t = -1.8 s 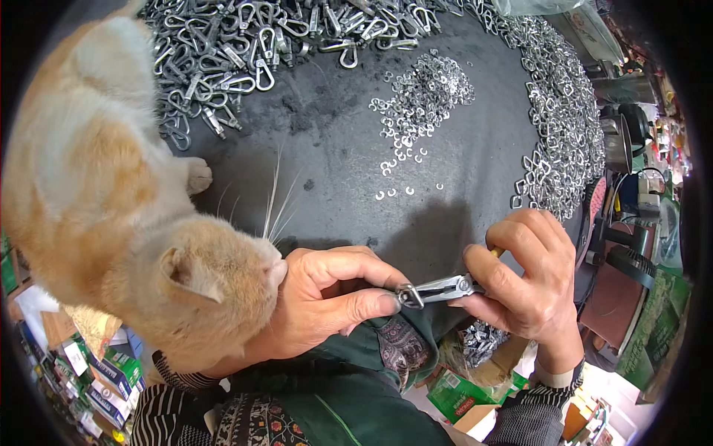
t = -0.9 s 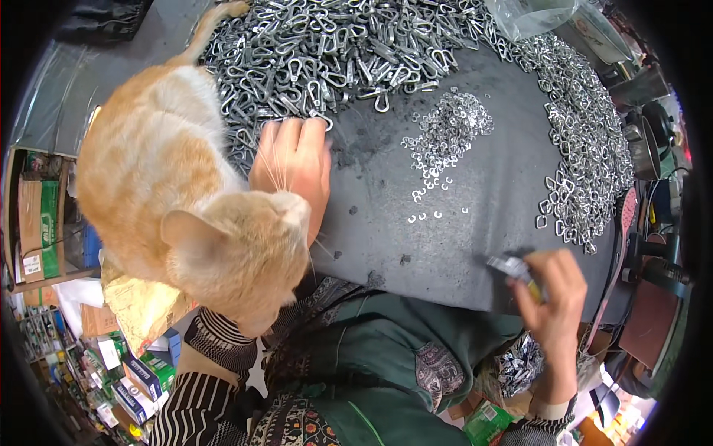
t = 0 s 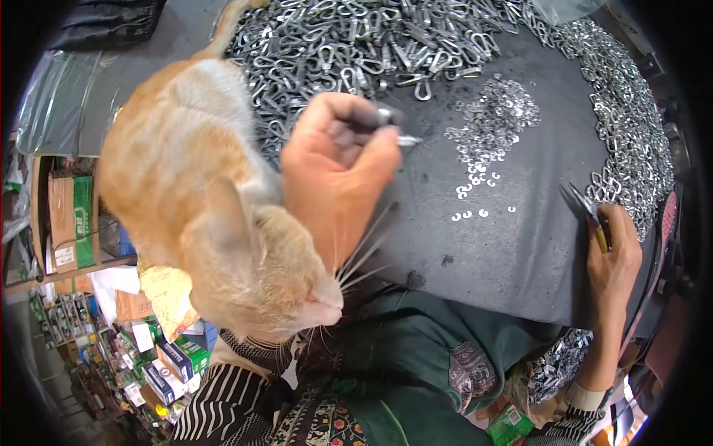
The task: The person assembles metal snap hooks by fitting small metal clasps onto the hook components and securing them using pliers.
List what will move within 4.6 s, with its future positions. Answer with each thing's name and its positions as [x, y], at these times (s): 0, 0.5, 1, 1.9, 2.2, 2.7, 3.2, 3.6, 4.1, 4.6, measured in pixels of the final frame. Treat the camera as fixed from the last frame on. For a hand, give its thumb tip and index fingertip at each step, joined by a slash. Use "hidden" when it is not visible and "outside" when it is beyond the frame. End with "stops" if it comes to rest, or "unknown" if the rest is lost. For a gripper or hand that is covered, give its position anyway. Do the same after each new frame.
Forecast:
yellow-handled needle-nose pliers: [590, 210] [594, 208] [505, 216] [502, 239] [501, 241] [517, 260] [510, 268] [504, 310] [541, 242] [496, 258]
metal snap hook: [392, 139] [409, 148] [425, 226] [419, 225] [423, 232] [417, 246] [415, 245] [436, 310] hidden hidden
metal snap hook: hidden hidden hidden hidden hidden hidden hidden [397, 218] [433, 248] [438, 247]
metal swivel eye ring: hidden hidden [470, 239] [444, 228] [447, 237] [448, 257] [451, 265] hidden hidden hidden
metal swivel eye ring: hidden hidden hidden hidden hidden hidden hidden hidden [501, 247] [465, 252]
small C-shaped metal clasp: [456, 216] [456, 216] [456, 216] [456, 216] [456, 217] [449, 242] hidden hidden hidden hidden
left hand: [389, 128]/[377, 114] [419, 154]/[426, 125] [441, 237]/[458, 227] [426, 236]/[443, 227] [428, 248]/[444, 236] [426, 256]/[444, 254] [432, 262]/[448, 258] [394, 241]/[431, 208] [420, 250]/[451, 245] [431, 249]/[457, 242]
right hand: [598, 226]/[604, 211] [607, 227]/[611, 209] [483, 240]/[484, 237] [502, 260]/[521, 231] [500, 264]/[519, 236] [513, 276]/[534, 234] [499, 279]/[525, 240] [520, 316]/[527, 292] [505, 252]/[508, 251] [465, 268]/[489, 242]

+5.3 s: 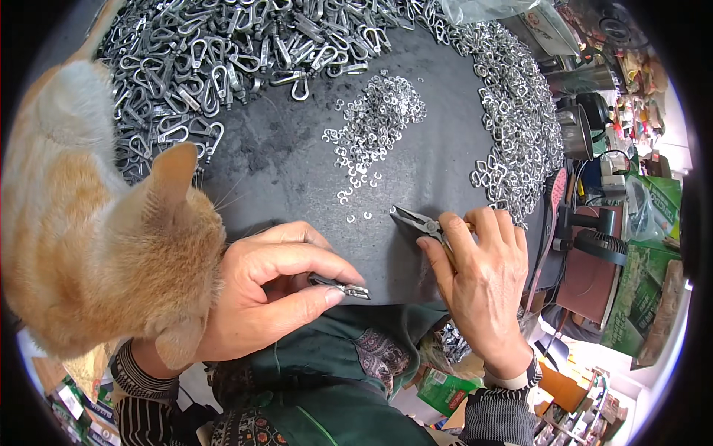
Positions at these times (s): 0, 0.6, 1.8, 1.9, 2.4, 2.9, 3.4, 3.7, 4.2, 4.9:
yellow-handled needle-nose pliers: [430, 227] [435, 266] [463, 234] [488, 188] [476, 165] [484, 187] [421, 299] [400, 288] [432, 228] [410, 295]
metal snap hook: hidden hidden hidden hidden [270, 82] [333, 192] [368, 302] [345, 306] [326, 327] hidden
metal swivel eye ring: hidden hidden hidden hidden [473, 177] [476, 188] [395, 299] [370, 302] [355, 328] hidden
small C-shaped metal clasp: [393, 210] [375, 267] hidden hidden hidden hidden hidden hidden hidden hidden
left hand: [332, 296]/[354, 284] [344, 289]/[355, 283] [251, 95]/[265, 86] [260, 101]/[278, 77] [255, 100]/[273, 61] [343, 194]/[343, 177] [357, 308]/[385, 285] [332, 315]/[353, 294] [334, 340]/[344, 318] [327, 307]/[340, 296]
right hand: [427, 245]/[447, 229] [424, 279]/[449, 247] [460, 244]/[475, 233] [485, 198]/[497, 191] [485, 173]/[494, 165] [492, 199]/[495, 187] [395, 303]/[405, 288] [383, 315]/[399, 269] [397, 253]/[415, 226] [409, 303]/[430, 264]

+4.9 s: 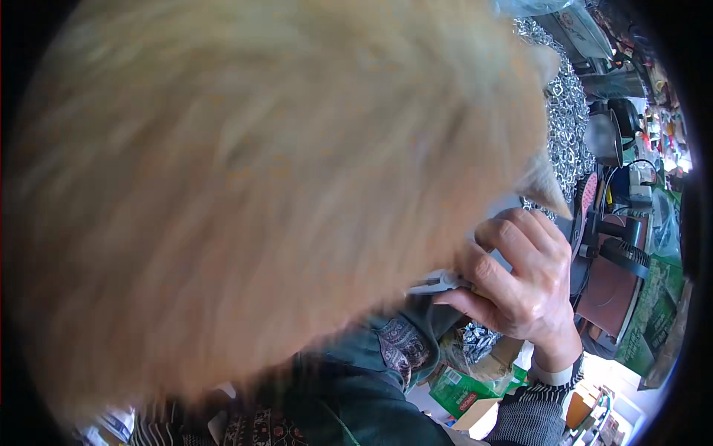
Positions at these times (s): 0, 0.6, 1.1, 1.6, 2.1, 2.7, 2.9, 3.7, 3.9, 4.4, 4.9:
yellow-handled needle-nose pliers: [446, 282] [485, 220] [498, 186] [451, 273] [465, 273] [444, 220] [451, 215] [450, 240] [450, 247] [449, 266] [450, 282]
metal snap hook: hidden hidden [347, 256] [385, 278] [366, 289] [365, 315] [355, 307] [352, 282] [357, 276] [363, 275] [369, 281]
metal swivel eye ring: hidden hidden hidden [419, 270] [396, 288] [391, 320] [380, 310] [380, 284] [382, 279] [391, 278] [397, 285]
small C-shaped metal clasp: [409, 199] [409, 199] [409, 199] [409, 199] [409, 199] [404, 201] [404, 202] [394, 238] [391, 248] [382, 277] hidden
left hand: [361, 289]/[375, 279] [399, 156]/[420, 131] [345, 261]/[354, 237] [376, 285]/[396, 264] [377, 302]/[395, 283] [368, 333]/[388, 315] [359, 323]/[377, 305] [367, 295]/[381, 280] [363, 285]/[378, 273] [373, 282]/[387, 271] [379, 292]/[392, 279]
right hand: [443, 291]/[467, 252] [497, 239]/[505, 223] [504, 205]/[513, 193] [425, 284]/[432, 270] [434, 278]/[454, 244] [442, 240]/[463, 213] [453, 237]/[466, 204] [470, 214]/[490, 185] [458, 257]/[477, 223] [445, 274]/[466, 242] [441, 293]/[468, 263]

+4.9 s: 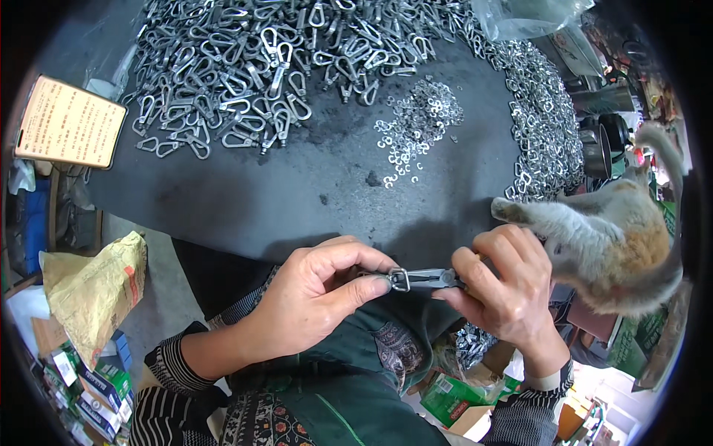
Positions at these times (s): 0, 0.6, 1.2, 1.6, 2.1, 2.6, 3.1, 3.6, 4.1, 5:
yellow-handled needle-nose pliers: [448, 278] [477, 261] [547, 190] [543, 203] [563, 393] [569, 411] [574, 379] [503, 191] [506, 215] [458, 260]
metal snap hook: hidden hidden hidden hidden hidden hidden hidden [262, 89] [318, 236] [377, 271]
left hand: [382, 286]/[394, 274] [334, 287]/[357, 265] [363, 380]/[371, 353] [357, 89]/[391, 48] [315, 9]/outside [300, 13]/outside [295, 11]/outside [254, 104]/[262, 81] [317, 233]/[341, 194] [387, 278]/[404, 255]
right hand: [439, 288]/[464, 259] [476, 274]/[490, 259] [541, 193]/[549, 190] [538, 196]/[552, 196] [599, 398]/outside [611, 405]/outside [597, 378]/[529, 397] [510, 202]/[522, 206] [500, 223]/[509, 220] [425, 266]/[426, 258]

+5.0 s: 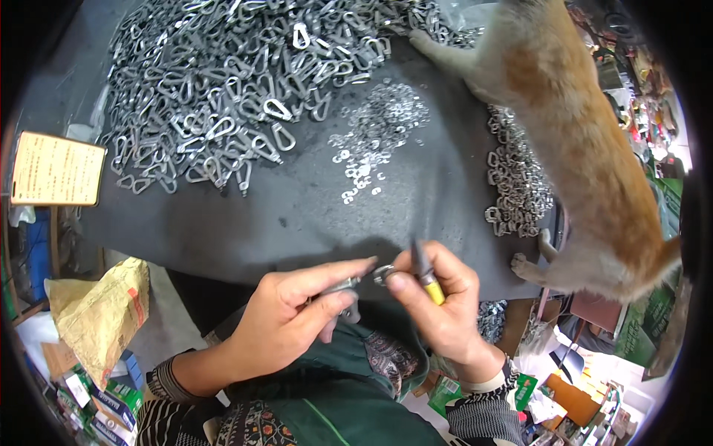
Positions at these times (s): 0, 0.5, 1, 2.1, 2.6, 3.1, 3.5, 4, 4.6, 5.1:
yellow-handled needle-nose pliers: [423, 270] [388, 298] [422, 211] [420, 296] [420, 284] [502, 181] [421, 271] [402, 260] [440, 233] [431, 225]
metal snap hook: [340, 287] [345, 304] [335, 328] [338, 303] hidden hidden hidden hidden hidden hidden
metal snap hook: hidden hidden hidden hidden [333, 335] [338, 322] [339, 284] [338, 308] [333, 327] [337, 340]
metal swivel eye ring: [384, 274] [373, 300] [360, 326] [372, 308] hidden hidden hidden hidden hidden hidden
metal swivel eye ring: hidden hidden hidden hidden hidden hidden [385, 291] [374, 315] [365, 341] [368, 346]
small C-shaped metal clasp: [375, 191] [375, 191] [375, 191] [366, 308] hidden hidden hidden hidden hidden hidden
left hand: [348, 293]/[369, 267] [357, 312]/[375, 280] [339, 342]/[355, 327] [351, 314]/[361, 309] [327, 348]/[342, 334] [341, 325]/[360, 320] [347, 290]/[362, 275] [353, 316]/[372, 304] [352, 342]/[369, 336] [358, 354]/[368, 343]
right hand: [388, 279]/[389, 270] [376, 307]/[381, 290] [419, 227]/[440, 214] [411, 309]/[429, 271] [434, 297]/[443, 272] [501, 194]/[507, 185] [396, 293]/[398, 281] [387, 284]/[410, 251] [444, 247]/[456, 223] [435, 240]/[442, 214]

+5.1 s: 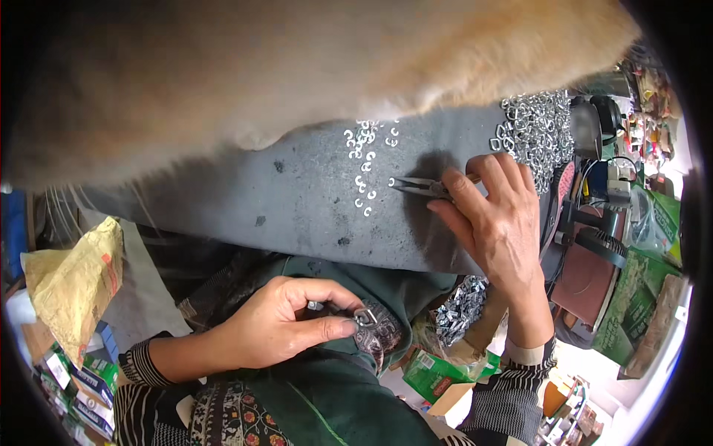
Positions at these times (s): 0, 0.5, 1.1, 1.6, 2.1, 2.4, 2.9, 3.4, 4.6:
yellow-handled needle-nose pliers: [439, 190] [432, 204] [446, 271] [446, 275] [432, 279] [412, 289] [489, 150] [494, 173] [419, 177]
metal snap hook: [330, 310] [316, 296] [316, 269] [325, 280] [334, 279] [319, 303] hidden hidden hidden
metal snap hook: hidden hidden hidden hidden hidden hidden hidden [362, 282] [334, 309]
metal swivel eye ring: [364, 318] [352, 302] [357, 269] [375, 286] [379, 284] [351, 308] hidden hidden hidden
metal swivel eye ring: hidden hidden hidden hidden hidden hidden [492, 189] hidden [362, 314]
small C-shaped metal clasp: [391, 182] [363, 193] [388, 275] [370, 287] hidden hidden hidden hidden hidden
left hand: [354, 327]/[363, 313] [340, 315]/[348, 300] [341, 278]/[356, 267] [355, 296]/[366, 278] [364, 289]/[373, 276] [332, 318]/[344, 307] [315, 308]/[331, 292] [353, 288]/[381, 266] [346, 321]/[361, 302]
right hand: [441, 207]/[452, 180] [435, 219]/[452, 196] [432, 283]/[462, 244] [438, 286]/[463, 249] [426, 289]/[448, 260] [426, 299]/[441, 268] [501, 163]/[501, 149] [492, 183]/[501, 175] [427, 197]/[442, 174]

